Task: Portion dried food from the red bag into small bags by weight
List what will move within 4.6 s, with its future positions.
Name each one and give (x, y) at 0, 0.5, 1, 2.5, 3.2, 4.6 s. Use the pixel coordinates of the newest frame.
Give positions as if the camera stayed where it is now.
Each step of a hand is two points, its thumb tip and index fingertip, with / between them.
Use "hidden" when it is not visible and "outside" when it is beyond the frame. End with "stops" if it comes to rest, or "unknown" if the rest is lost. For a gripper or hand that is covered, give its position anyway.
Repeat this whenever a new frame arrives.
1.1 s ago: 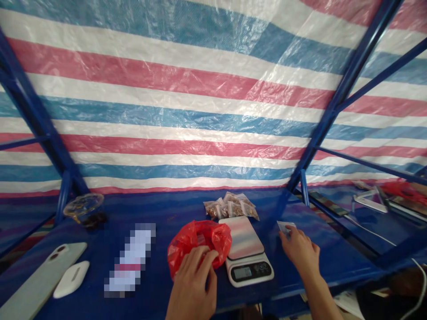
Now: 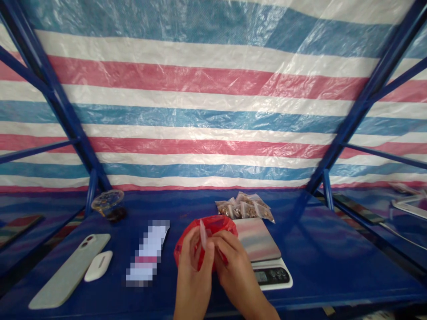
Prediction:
small clear zip bag: (204, 236) (202, 256) (207, 264) (191, 247) (179, 245) (206, 248)
red plastic bag: (205, 242) (205, 242) (205, 242) (212, 249) (207, 248) (202, 239)
left hand: (205, 241)/(198, 228) (214, 248)/(209, 235) (226, 253)/(220, 253) (197, 246)/(194, 241) (192, 238)/(186, 235) (207, 249)/(209, 236)
right hand: (213, 246)/(202, 247) (218, 248)/(202, 245) (224, 250)/(217, 259) (223, 249)/(211, 240) (218, 252)/(206, 242) (221, 246)/(201, 239)

